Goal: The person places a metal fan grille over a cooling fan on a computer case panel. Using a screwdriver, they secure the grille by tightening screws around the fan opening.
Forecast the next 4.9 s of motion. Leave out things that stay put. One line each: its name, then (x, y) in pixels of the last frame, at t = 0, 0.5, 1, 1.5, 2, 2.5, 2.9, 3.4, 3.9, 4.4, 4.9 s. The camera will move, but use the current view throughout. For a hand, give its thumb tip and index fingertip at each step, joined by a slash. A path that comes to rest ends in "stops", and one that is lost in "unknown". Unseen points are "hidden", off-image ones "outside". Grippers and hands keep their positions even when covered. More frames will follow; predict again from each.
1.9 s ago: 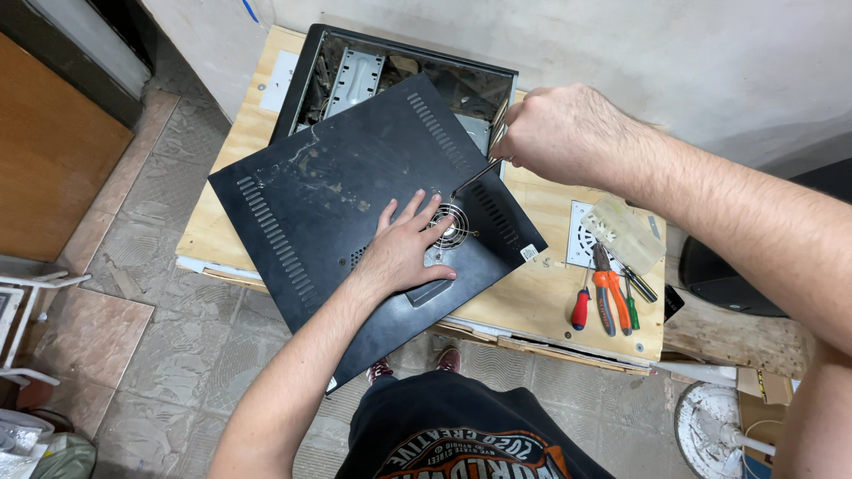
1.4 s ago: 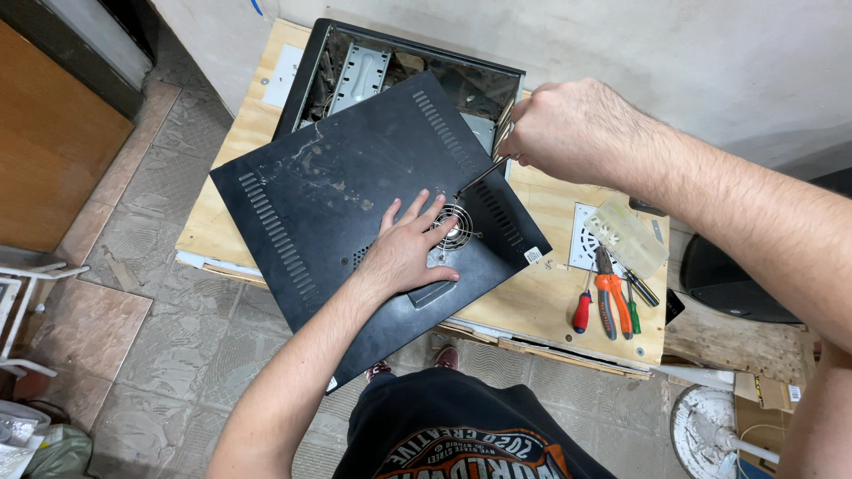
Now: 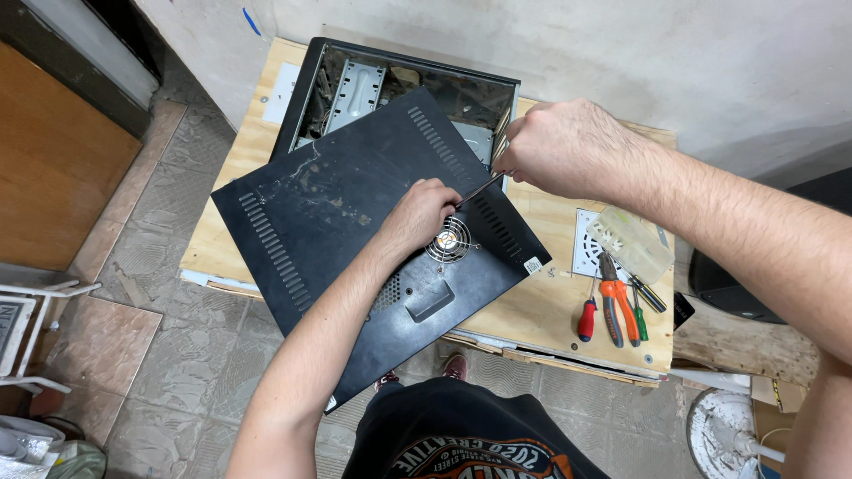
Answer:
red-handled screwdriver: (497, 177) (501, 176) (492, 173) (477, 151) (476, 148) (473, 144) (477, 145) (473, 157) (476, 158) (420, 173) (424, 173)
left hand: (453, 209)/(458, 204) (452, 208)/(452, 207) (452, 207)/(452, 205) (454, 202)/(461, 199) (455, 200)/(462, 201) (464, 195)/(462, 201) (456, 199)/(461, 203) (467, 198)/(462, 203) (468, 197)/(465, 202) (421, 215)/(428, 220) (425, 215)/(429, 209)
right hand: (521, 176)/(517, 169) (526, 171)/(523, 168) (510, 165)/(511, 162) (474, 148)/(486, 123) (463, 128)/(503, 116) (468, 152)/(464, 111) (471, 145)/(457, 106) (468, 146)/(483, 133) (464, 150)/(475, 123) (419, 157)/(398, 126) (418, 160)/(405, 126)

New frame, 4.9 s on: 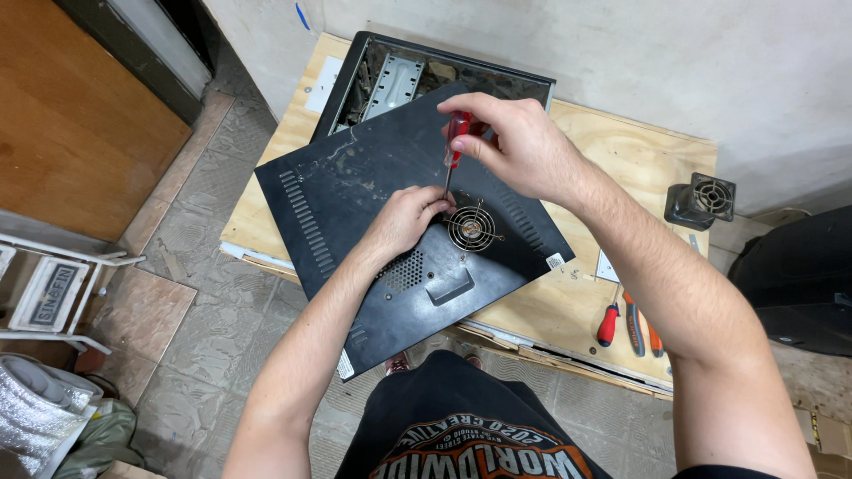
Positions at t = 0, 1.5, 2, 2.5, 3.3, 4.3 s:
red-handled screwdriver: (454, 154) (453, 162) (444, 159) (489, 194) (486, 201) (487, 211)
left hand: (452, 202)/(456, 197) (452, 204)/(454, 206) (450, 206)/(454, 209) (480, 249)/(478, 245) (479, 247)/(479, 242) (477, 251)/(476, 248)
right hand: (450, 141)/(440, 108) (438, 160)/(445, 124) (424, 162)/(423, 129) (484, 187)/(469, 155) (480, 195)/(463, 168) (477, 219)/(464, 200)

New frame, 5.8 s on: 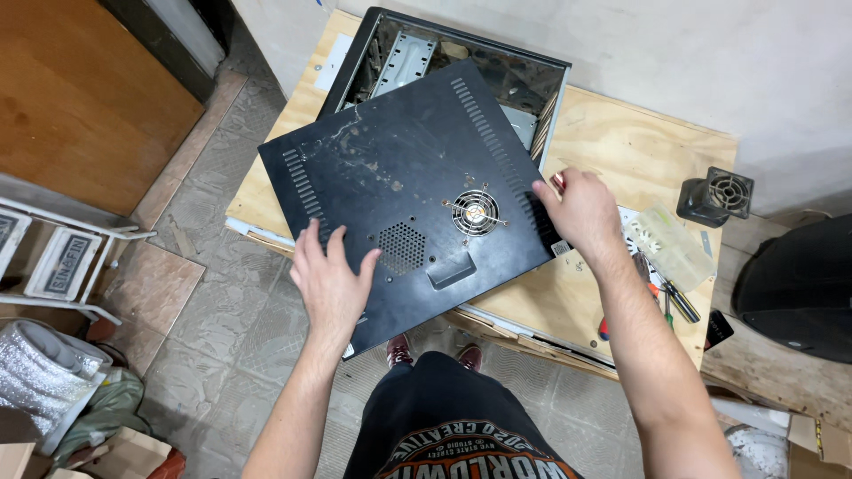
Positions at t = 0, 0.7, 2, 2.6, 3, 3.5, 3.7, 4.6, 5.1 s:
red-handled screwdriver: (558, 181) (571, 168) (558, 91) (561, 71) (555, 73) (537, 87) (536, 88) (533, 93) (526, 100)
black computer case side panel with fan grille: (403, 194) (425, 132) (434, 111) stops
left hand: (376, 251)/(342, 231) (349, 148)/(326, 136) (518, 139)/(530, 118) (533, 126)/(534, 122) (531, 130)/(531, 123) (521, 149)/(522, 141) (518, 151)/(520, 146) stops
right hand: (537, 186)/(560, 190) (554, 160)/(572, 180) (555, 48)/(544, 64) (546, 40)/(536, 62) (536, 48)/(528, 69) (529, 49)/(513, 85) (545, 46)/(518, 71) (518, 68)/(515, 94) (506, 69)/(508, 88)

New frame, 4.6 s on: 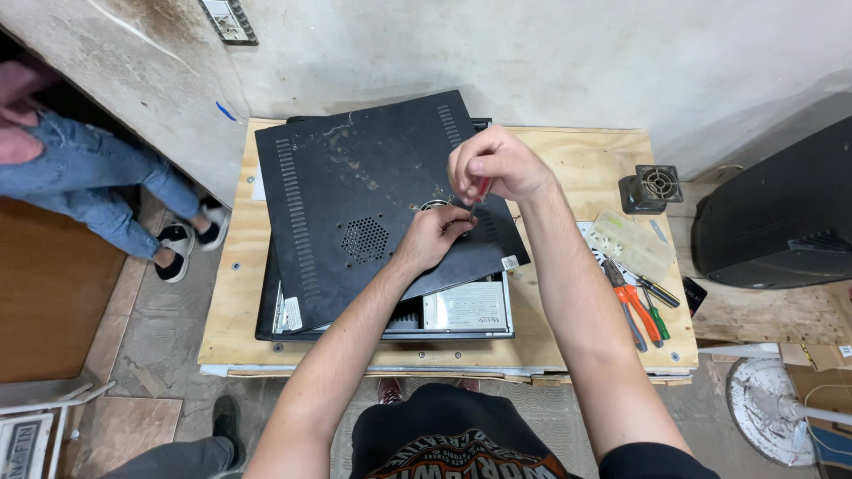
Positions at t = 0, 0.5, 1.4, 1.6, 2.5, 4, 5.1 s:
red-handled screwdriver: (479, 186) (474, 193) (465, 196) (463, 196) (423, 202) stops
left hand: (472, 224)/(475, 216) (472, 223)/(475, 217) (470, 224)/(477, 218) (465, 220)/(472, 210) (428, 229)/(432, 219) (428, 235)/(432, 233) (427, 236)/(433, 230)
right hand: (459, 170)/(463, 189) (448, 173)/(454, 186) (480, 143)/(475, 177) (437, 141)/(453, 172) (406, 147)/(419, 172) (421, 204)/(417, 187) (431, 195)/(436, 184)

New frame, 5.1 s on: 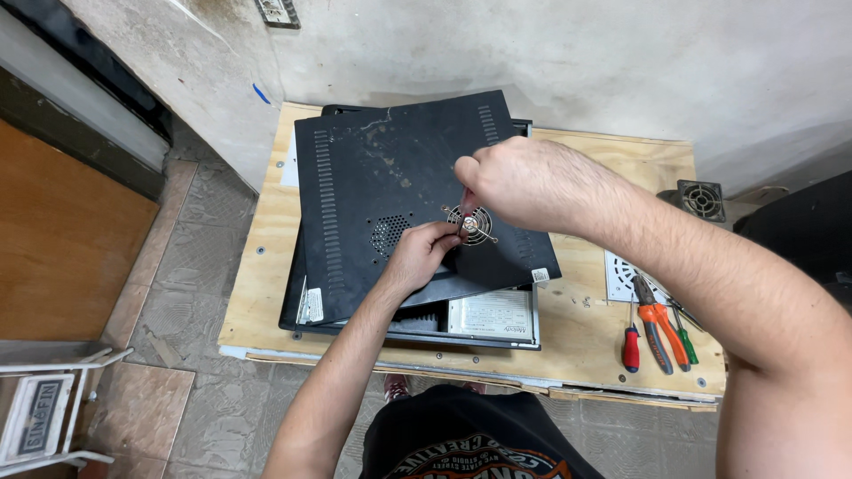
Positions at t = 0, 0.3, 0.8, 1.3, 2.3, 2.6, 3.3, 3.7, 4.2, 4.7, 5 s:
red-handled screwdriver: (466, 202) (461, 201) (456, 191) (450, 150) (451, 153) (451, 156) (439, 170) (441, 168) (443, 166) (454, 156) (448, 143)
left hand: (460, 238)/(467, 233) (456, 238)/(465, 234) (457, 231)/(466, 224) (449, 193)/(456, 187) stops
right hand: (474, 200)/(480, 188) (459, 214)/(469, 187) (449, 186)/(458, 166) (459, 134)/(436, 122) (473, 132)/(461, 133) (437, 138)/(469, 120) (401, 130)/(436, 154) (457, 99)/(441, 143) (420, 113)/(440, 144) (436, 114)/(430, 135) (424, 129)/(447, 147)

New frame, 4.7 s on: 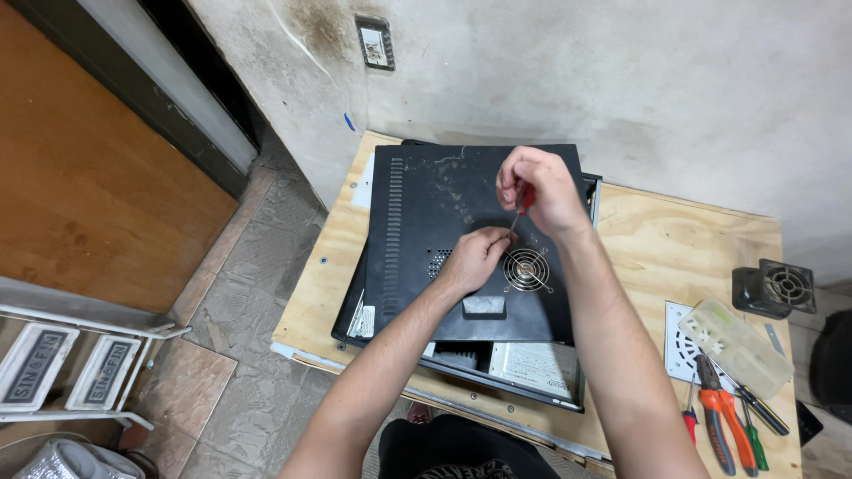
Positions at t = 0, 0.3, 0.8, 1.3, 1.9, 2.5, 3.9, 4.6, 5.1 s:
red-handled screwdriver: (523, 205) (520, 192) (517, 194) (515, 197) (519, 201) (518, 207) (506, 208) (522, 199) (430, 410)
right hand: (512, 164)/(503, 182) (499, 177)/(518, 195) (509, 156)/(512, 190) (499, 152)/(506, 188) (498, 164)/(500, 189) (500, 166)/(508, 187) (482, 167)/(494, 192) (490, 180)/(483, 172) outside/(381, 374)

